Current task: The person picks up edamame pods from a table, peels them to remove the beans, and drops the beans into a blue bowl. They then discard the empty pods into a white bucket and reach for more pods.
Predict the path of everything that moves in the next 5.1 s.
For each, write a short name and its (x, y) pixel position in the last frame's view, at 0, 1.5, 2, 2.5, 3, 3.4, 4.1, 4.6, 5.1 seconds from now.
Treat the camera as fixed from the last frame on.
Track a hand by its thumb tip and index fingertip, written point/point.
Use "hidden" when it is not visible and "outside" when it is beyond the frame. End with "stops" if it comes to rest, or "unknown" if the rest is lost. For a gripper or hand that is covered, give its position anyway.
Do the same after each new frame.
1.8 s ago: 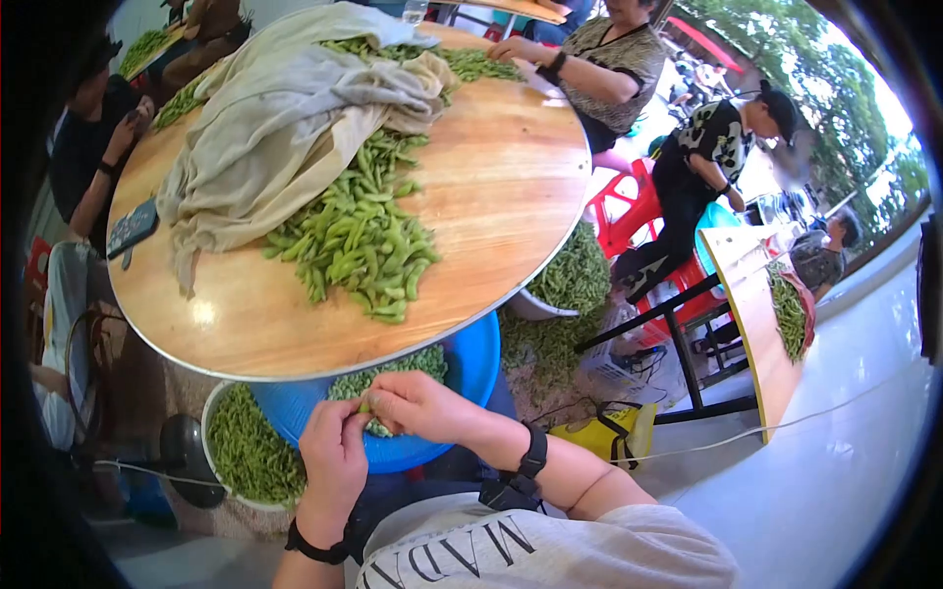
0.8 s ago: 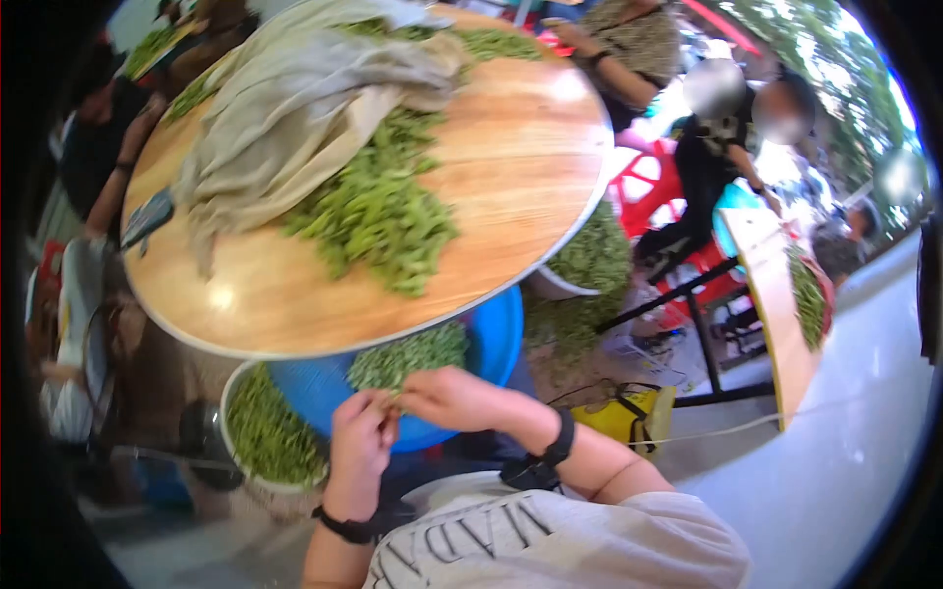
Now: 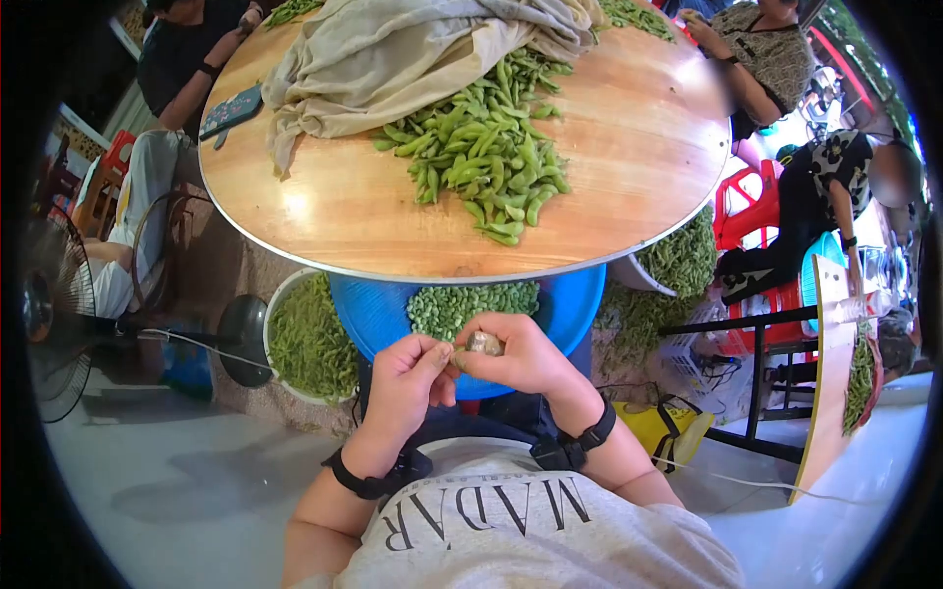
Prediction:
green edamame pod: hidden (435, 275) (434, 322) (424, 327) (438, 344) (292, 342) hidden hidden hidden
green edamame pod: hidden hidden hidden hidden hidden hidden (426, 171) (456, 295) (437, 330)
left hand: (446, 348)/(453, 358) (428, 284)/(433, 273) (426, 335)/(431, 316) (425, 338)/(426, 327) (424, 339)/(433, 346) (297, 355)/(289, 334) (428, 183)/(413, 177) (459, 314)/(459, 296) (430, 340)/(428, 328)
right hand: (461, 358)/(463, 351) (469, 271)/(452, 296) (446, 292)/(445, 335) (432, 309)/(439, 337) (439, 351)/(453, 337) (504, 333)/(496, 318) (519, 325)/(518, 313) (467, 288)/(472, 306) (447, 308)/(451, 342)

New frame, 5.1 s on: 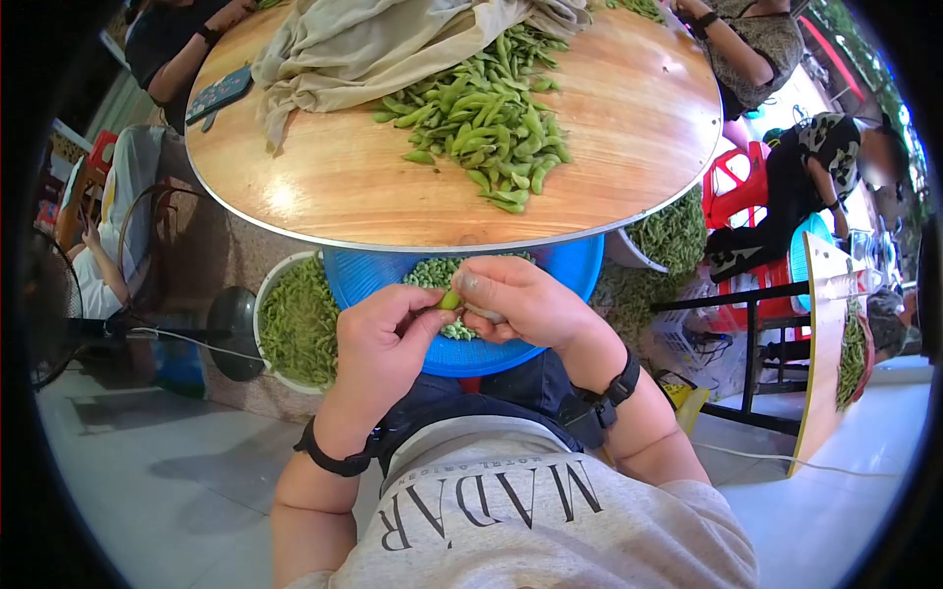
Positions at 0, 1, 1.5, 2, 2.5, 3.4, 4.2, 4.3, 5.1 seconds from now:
green edamame pod: (449, 299) (442, 333) (444, 347) hidden hidden hidden hidden hidden hidden
green edamame pod: (418, 156) (418, 156) (418, 156) (418, 156) (438, 190) (449, 310) (449, 327) (447, 330) hidden
left hand: (442, 310)/(439, 298) (427, 329)/(428, 341) (437, 348)/(446, 358) (379, 215)/(376, 192) (438, 192)/(441, 192) (444, 318)/(439, 309) (436, 319)/(444, 326) (435, 325)/(442, 332) (515, 200)/(520, 186)
right hand: (461, 274)/(464, 311) (442, 345)/(452, 324) (452, 352)/(454, 339) (501, 302)/(496, 293) (548, 283)/(522, 300) (456, 296)/(459, 321) (449, 335)/(469, 323) (453, 341)/(459, 329) (554, 300)/(545, 291)

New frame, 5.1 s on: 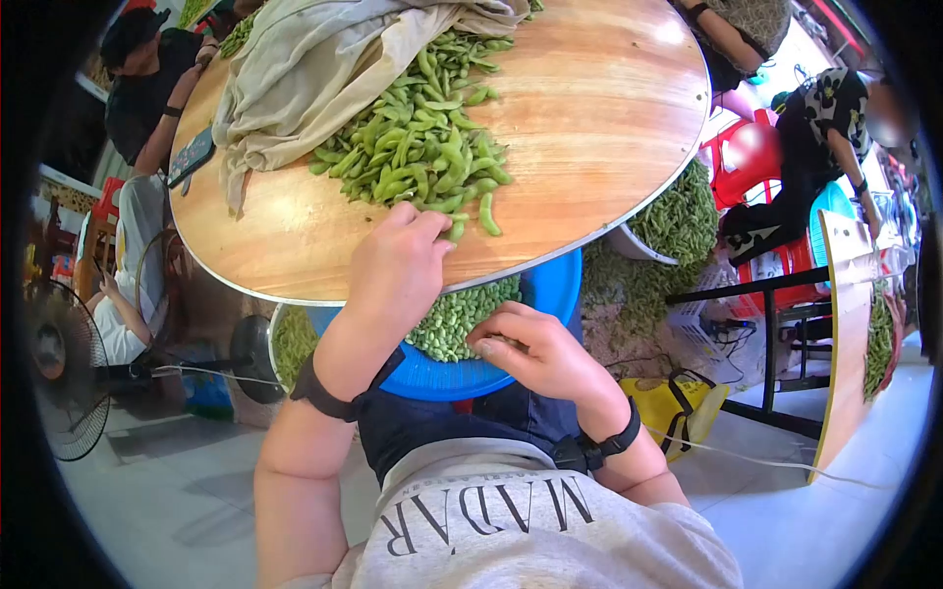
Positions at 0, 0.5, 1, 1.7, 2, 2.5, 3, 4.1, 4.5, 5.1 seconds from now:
green edamame pod: (455, 230) (447, 292) (397, 322) (375, 351) (379, 376) (394, 370) (412, 352) hidden hidden hidden
green edamame pod: (488, 215) (488, 215) (488, 215) (488, 215) (488, 215) (488, 215) (488, 215) (437, 348) (425, 354) (432, 346)
left hand: (439, 242)/(441, 226) (442, 302)/(437, 284) (390, 338)/(385, 329) (363, 349)/(364, 351) (374, 366)/(374, 370) (385, 365)/(392, 371) (408, 352)/(413, 355) (420, 374)/(416, 350) (406, 381)/(396, 361) (398, 349)/(406, 355)
right hand: (484, 347)/(479, 335) (456, 287)/(460, 300) (397, 317)/(404, 345) (381, 366)/(394, 352) (378, 381)/(388, 363) (402, 371)/(410, 358) (419, 355)/(422, 344) (464, 317)/(460, 331) (411, 345)/(417, 375) (410, 363)/(418, 365)

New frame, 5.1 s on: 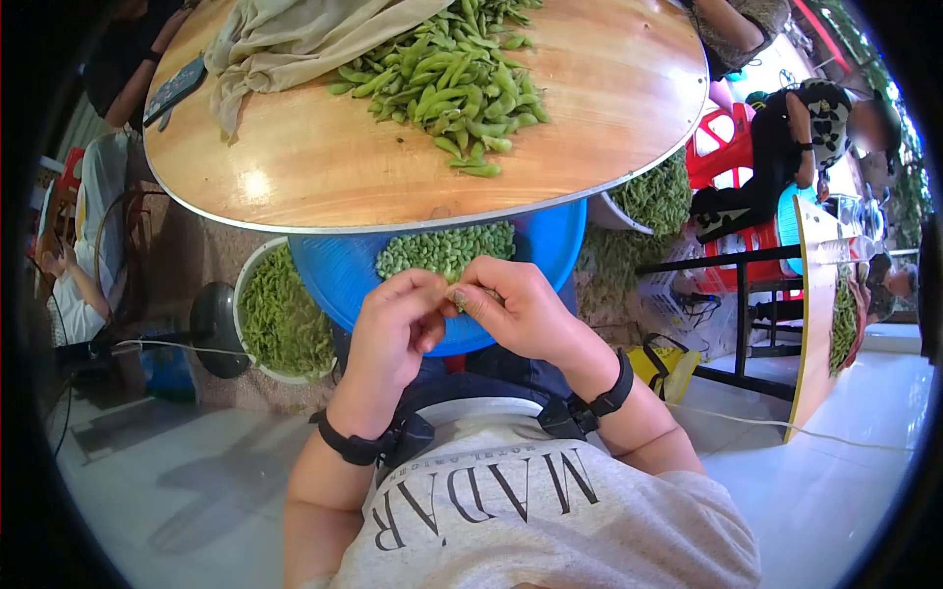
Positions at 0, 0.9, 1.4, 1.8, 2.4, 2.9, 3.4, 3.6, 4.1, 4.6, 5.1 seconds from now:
green edamame pod: (452, 287) (442, 276) (437, 277) (404, 287) hidden hidden hidden hidden hidden hidden hidden
green edamame pod: (480, 169) (480, 169) (480, 169) (480, 169) (461, 267) (444, 295) (444, 337) (444, 340) (442, 336) (450, 322) (453, 314)
left hand: (435, 282)/(443, 288) (446, 282)/(442, 260) (434, 275)/(433, 265) (392, 285)/(392, 279) (450, 263)/(457, 249) (436, 297)/(437, 290) (439, 343)/(442, 336) (439, 343)/(442, 339) (434, 340)/(440, 334) (444, 327)/(446, 324) (449, 305)/(453, 308)
right hand: (457, 293)/(462, 297) (465, 291)/(472, 284) (482, 265)/(479, 248) (474, 271)/(482, 260) (473, 262)/(471, 244) (455, 276)/(451, 314) (446, 321)/(448, 351) (447, 323)/(450, 351) (445, 324)/(453, 346) (453, 311)/(462, 334) (466, 310)/(478, 306)

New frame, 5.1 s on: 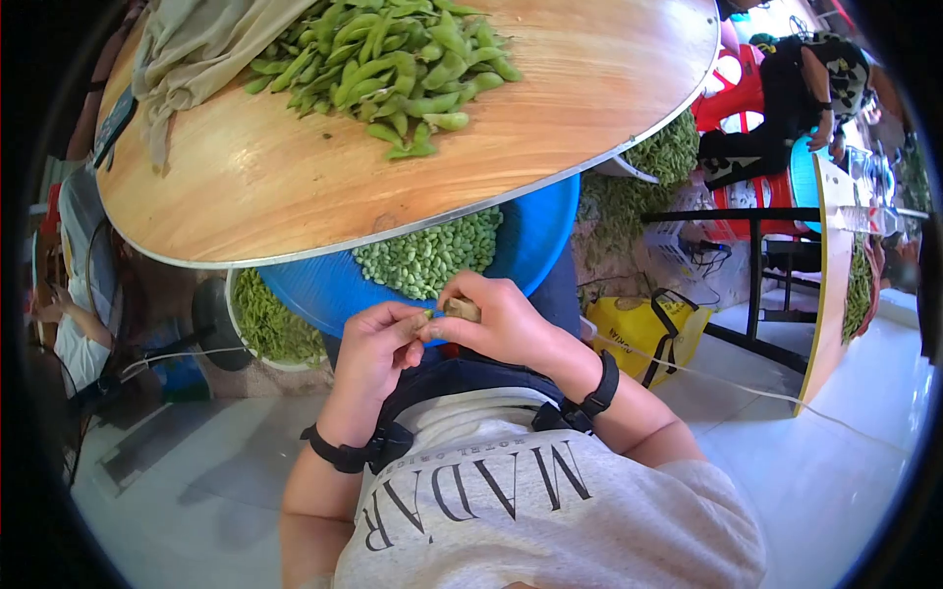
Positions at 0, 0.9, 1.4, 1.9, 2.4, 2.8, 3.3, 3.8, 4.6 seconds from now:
green edamame pod: (446, 121) (446, 121) (446, 121) (446, 121) (461, 117) (462, 142) (403, 240) (347, 311) hidden
left hand: (419, 313)/(425, 315) (288, 277)/(287, 272) (245, 351)/(232, 341) (261, 304)/(246, 278) (448, 131)/(457, 109) (457, 165)/(456, 140) (381, 259)/(380, 248) (333, 303)/(340, 308) (247, 346)/(229, 321)
right hand: (437, 321)/(452, 311) (468, 198)/(461, 175) (492, 204)/(490, 172) (637, 242)/(642, 234) (655, 237)/(655, 230) (579, 144)/(536, 188) (408, 220)/(425, 264) (352, 321)/(380, 315) (417, 109)/(434, 91)

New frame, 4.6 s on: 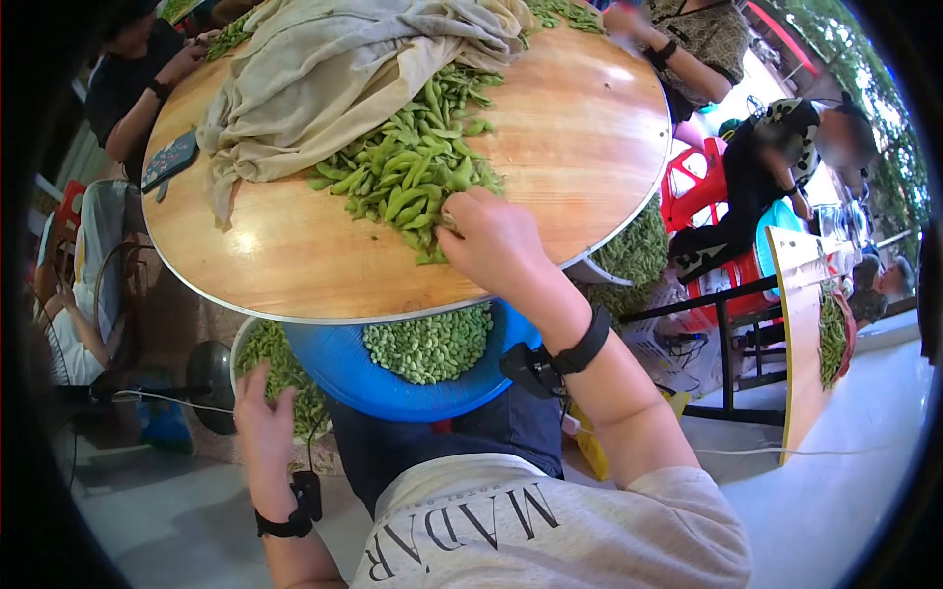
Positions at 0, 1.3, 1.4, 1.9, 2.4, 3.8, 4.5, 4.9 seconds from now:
green edamame pod: (443, 224) (406, 338) (401, 339) (372, 348) (382, 365) hidden hidden hidden
green edamame pod: hidden hidden hidden hidden hidden (443, 305) (406, 342) (389, 346)
left hand: (279, 387)/(268, 363) (407, 356)/(401, 345) (399, 358)/(395, 348) (354, 345)/(366, 356) (366, 364)/(378, 374) (429, 310)/(449, 317) (412, 365)/(401, 349) (393, 367)/(391, 357)
right hand: (442, 228)/(454, 216) (416, 322)/(416, 348) (408, 329)/(405, 349) (383, 353)/(393, 359) (380, 388)/(384, 359) (466, 310)/(457, 293) (419, 331)/(424, 359) (398, 344)/(403, 363)

